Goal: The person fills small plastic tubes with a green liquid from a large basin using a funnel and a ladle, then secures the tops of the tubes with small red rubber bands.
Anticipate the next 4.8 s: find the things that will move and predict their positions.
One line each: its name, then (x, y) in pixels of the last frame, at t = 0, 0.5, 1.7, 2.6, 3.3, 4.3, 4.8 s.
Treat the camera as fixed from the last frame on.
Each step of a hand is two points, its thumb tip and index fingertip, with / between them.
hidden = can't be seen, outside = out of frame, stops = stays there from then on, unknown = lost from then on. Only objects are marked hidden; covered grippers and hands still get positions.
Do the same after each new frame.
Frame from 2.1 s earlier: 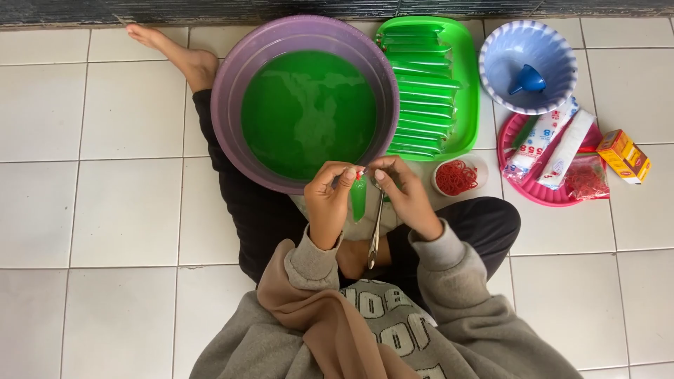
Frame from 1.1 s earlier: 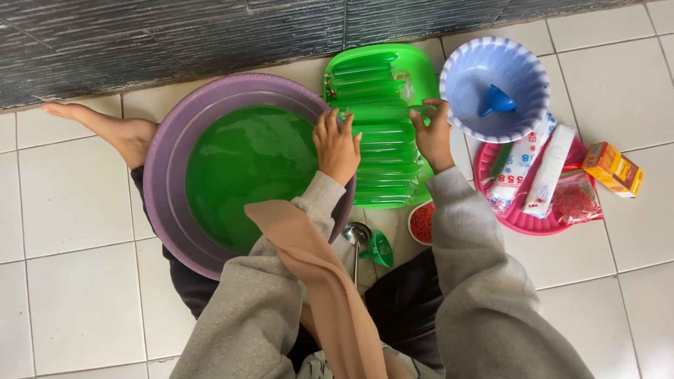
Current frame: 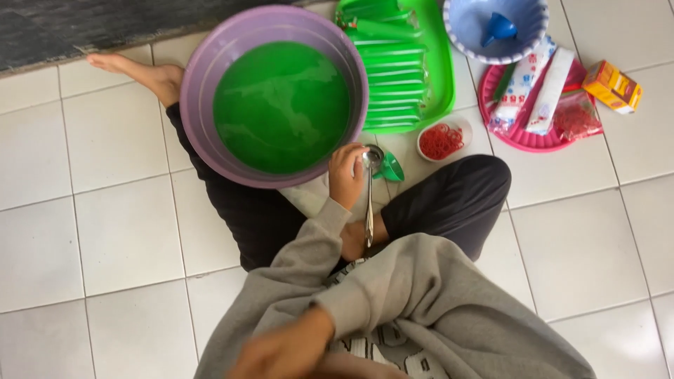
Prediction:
green funnel: (390, 168) (390, 168) (390, 168) (390, 168) (390, 168) (337, 121) (318, 133)
clear plastic tube: hidden hidden hidden hidden (346, 178) (306, 155) (302, 163)
off-white cloth: (310, 197) (330, 198) (318, 191) (315, 188) (333, 207) stops
left hand: (359, 159)/(369, 149) (320, 188)/(323, 183) (315, 186)/(311, 186) (296, 186)/(284, 177) (335, 161)/(348, 164) (326, 151)/(318, 136) (315, 161)/(311, 147)
right hand: outside (348, 201)/(345, 194) (317, 185)/(324, 182) (342, 163)/(336, 163) (365, 187)/(365, 177) (359, 144)/(361, 146) (341, 156)/(340, 159)

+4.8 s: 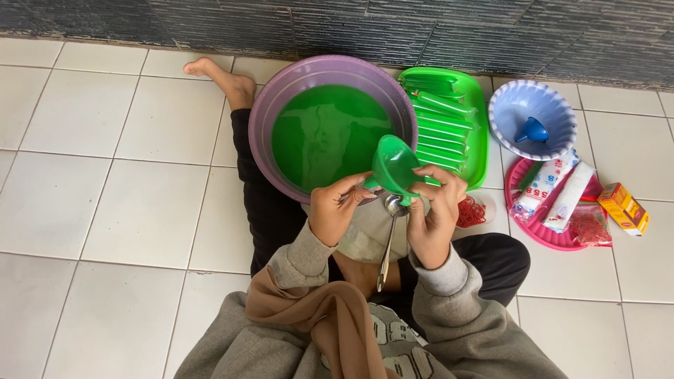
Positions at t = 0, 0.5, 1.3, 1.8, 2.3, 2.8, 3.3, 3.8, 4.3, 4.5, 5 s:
green funnel: (395, 166) (369, 194) (337, 208) (352, 207) (356, 206) (350, 208) (348, 211) (352, 221) stops
metal ladle: (391, 234) (391, 234) (422, 216) (361, 151) (366, 112) (386, 132) (345, 182) (313, 146) (359, 126) (376, 133) (383, 136)
clear plastic tube: (363, 188) (359, 210) (353, 239) (360, 232) (364, 232) (354, 232) (351, 238) (354, 248) stops
left hand: (374, 190)/(376, 178) (365, 197)/(345, 176) (351, 236)/(336, 191) (354, 223)/(340, 191) (357, 221)/(344, 188) (355, 226)/(341, 194) (355, 229)/(340, 196) (359, 239)/(343, 206) stops
right hand: (410, 189)/(407, 192) (380, 216)/(374, 214) (416, 241)/(426, 234) (390, 158)/(384, 157) (379, 119)/(377, 109) (399, 135)/(398, 136) (356, 186)/(354, 188) (327, 150)/(336, 138) (382, 137)/(374, 129) (394, 148)/(395, 140) (396, 147)/(393, 146)

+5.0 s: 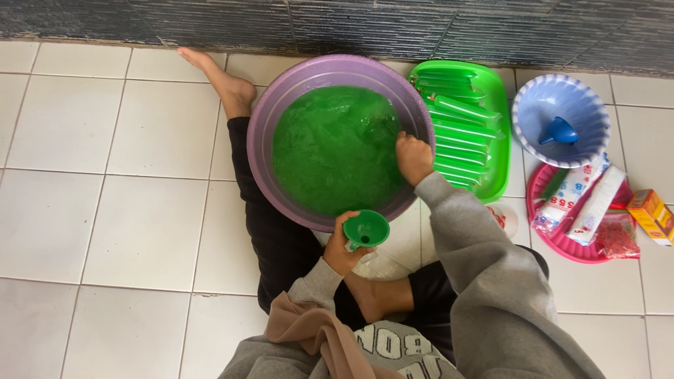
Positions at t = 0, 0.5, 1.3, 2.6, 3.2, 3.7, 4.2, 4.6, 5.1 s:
green funnel: (365, 228) (370, 232) (377, 232) (388, 238) (388, 241) (389, 236) (386, 234) (387, 235) (391, 237)
metal ladle: (392, 130) (337, 130) (352, 184) (335, 162) (342, 128) (387, 114) (422, 139) (404, 119) (374, 123)
left hand: (373, 249)/(356, 213) (379, 251)/(362, 215) (369, 237)/(371, 218) (372, 239)/(382, 222) (370, 243)/(382, 226) (372, 239)/(385, 220) stops
right hand: (406, 141)/(403, 139) (353, 152)/(344, 138) (380, 185)/(368, 183) (344, 156)/(341, 160) (355, 132)/(359, 126) (411, 129)/(408, 119) (436, 160)/(452, 158) (418, 151)/(419, 145) (374, 150)/(381, 140)

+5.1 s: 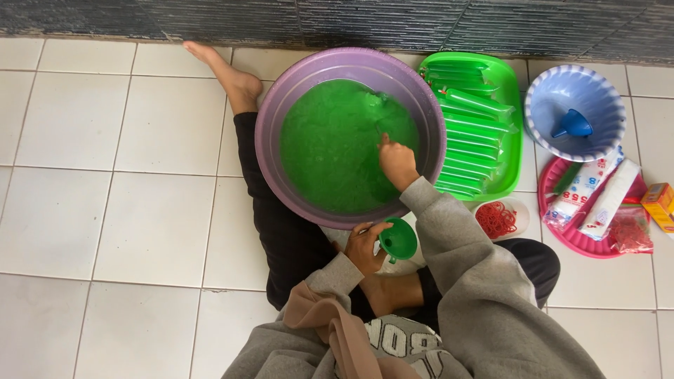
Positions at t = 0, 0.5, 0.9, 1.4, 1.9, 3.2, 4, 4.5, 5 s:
metal ladle: (379, 121) (350, 177) (385, 175) (395, 139) (369, 176) (372, 137) (398, 150) (384, 136) (343, 186)
right hand: (379, 149)/(386, 138) (372, 189)/(364, 182) (411, 182)/(408, 182) (402, 154)/(397, 145) (381, 187)/(373, 180) (375, 153)/(380, 155) (420, 149)/(424, 157) (392, 156)/(389, 146) (351, 195)/(359, 196)

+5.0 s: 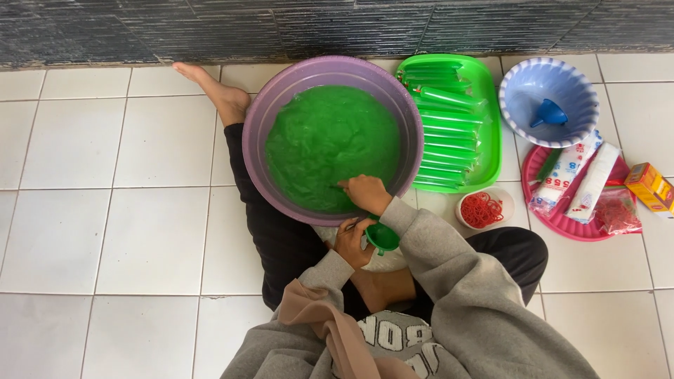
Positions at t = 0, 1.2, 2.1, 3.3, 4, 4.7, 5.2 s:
metal ladle: (335, 185) (350, 164) (391, 138) (359, 158) (377, 145) (344, 183) (391, 139)
right hand: (343, 193)/(352, 194) (359, 179)/(355, 177) (393, 151)/(394, 148) (364, 166)/(378, 176) (387, 166)/(381, 152) (357, 190)/(349, 185) (392, 153)/(393, 151)

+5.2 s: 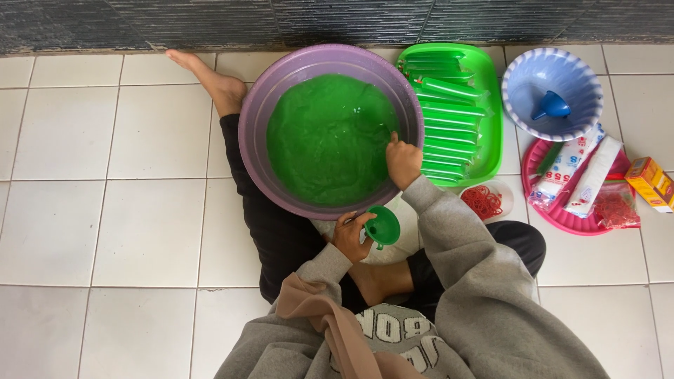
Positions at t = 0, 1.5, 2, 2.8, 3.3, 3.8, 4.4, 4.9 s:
green funnel: (382, 226) (383, 228) (377, 218) (356, 184) (355, 176) (350, 169) (339, 182) (340, 184)
metal ladle: (391, 131) (344, 165) (360, 150) (401, 159) (411, 181) (432, 173) (389, 161) (394, 163)
clear plastic tube: hidden hidden hidden (354, 210) (359, 204) (353, 204) (347, 220) (346, 223)
left hand: (370, 230)/(374, 215) (372, 230)/(375, 214) (366, 224)/(367, 196) (362, 201)/(338, 167) (358, 184)/(329, 151) (347, 180)/(325, 144) (340, 191)/(317, 158) (341, 194)/(316, 162)
right hand: (392, 145)/(393, 143) (347, 157)/(337, 160) (392, 145)/(382, 150) (457, 149)/(442, 162) (493, 212)/(467, 215) (521, 247)/(490, 239) (399, 183)/(396, 184) (438, 164)/(428, 171)

